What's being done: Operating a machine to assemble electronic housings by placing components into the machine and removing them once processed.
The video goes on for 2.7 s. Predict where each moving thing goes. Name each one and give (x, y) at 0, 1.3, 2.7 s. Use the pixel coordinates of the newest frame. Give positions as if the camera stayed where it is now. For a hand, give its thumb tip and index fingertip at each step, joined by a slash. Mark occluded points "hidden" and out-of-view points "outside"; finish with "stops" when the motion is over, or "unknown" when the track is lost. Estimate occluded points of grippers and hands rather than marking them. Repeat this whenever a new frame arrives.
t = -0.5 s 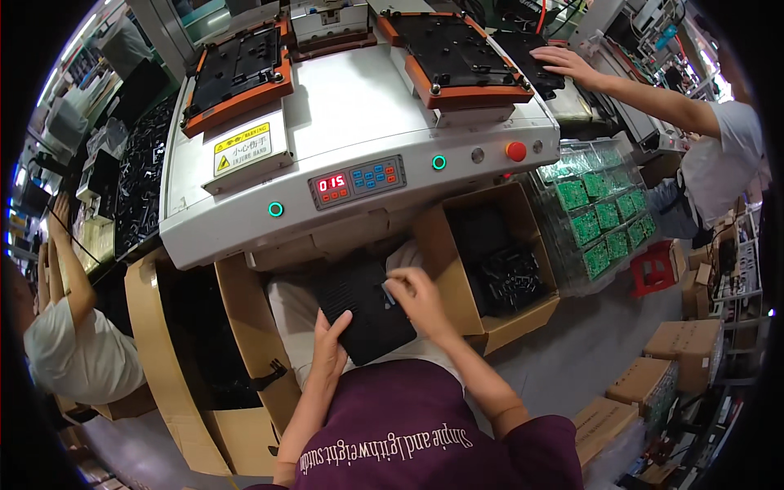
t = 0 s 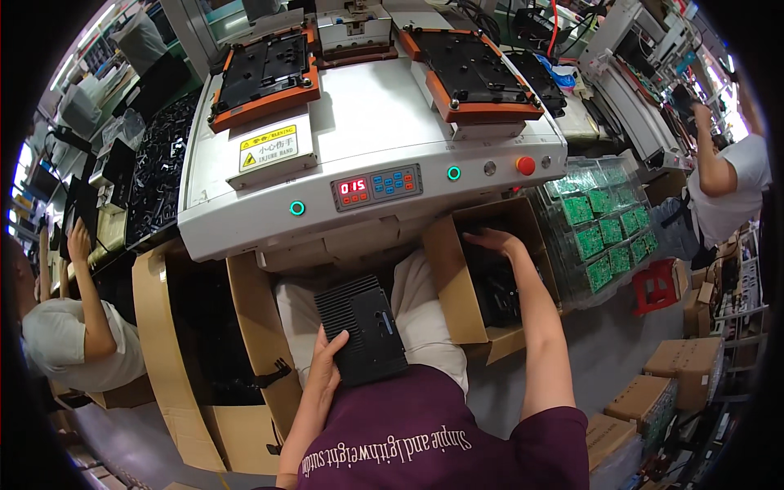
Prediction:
black ribbed plastic housing: (361, 331) (373, 319) (310, 295)
left hand: (345, 332)/(340, 312) (359, 315)/(353, 295) (308, 334)/(290, 289)
right hand: (466, 236)/(477, 231) (380, 316)/(398, 256) (363, 273)/(360, 281)

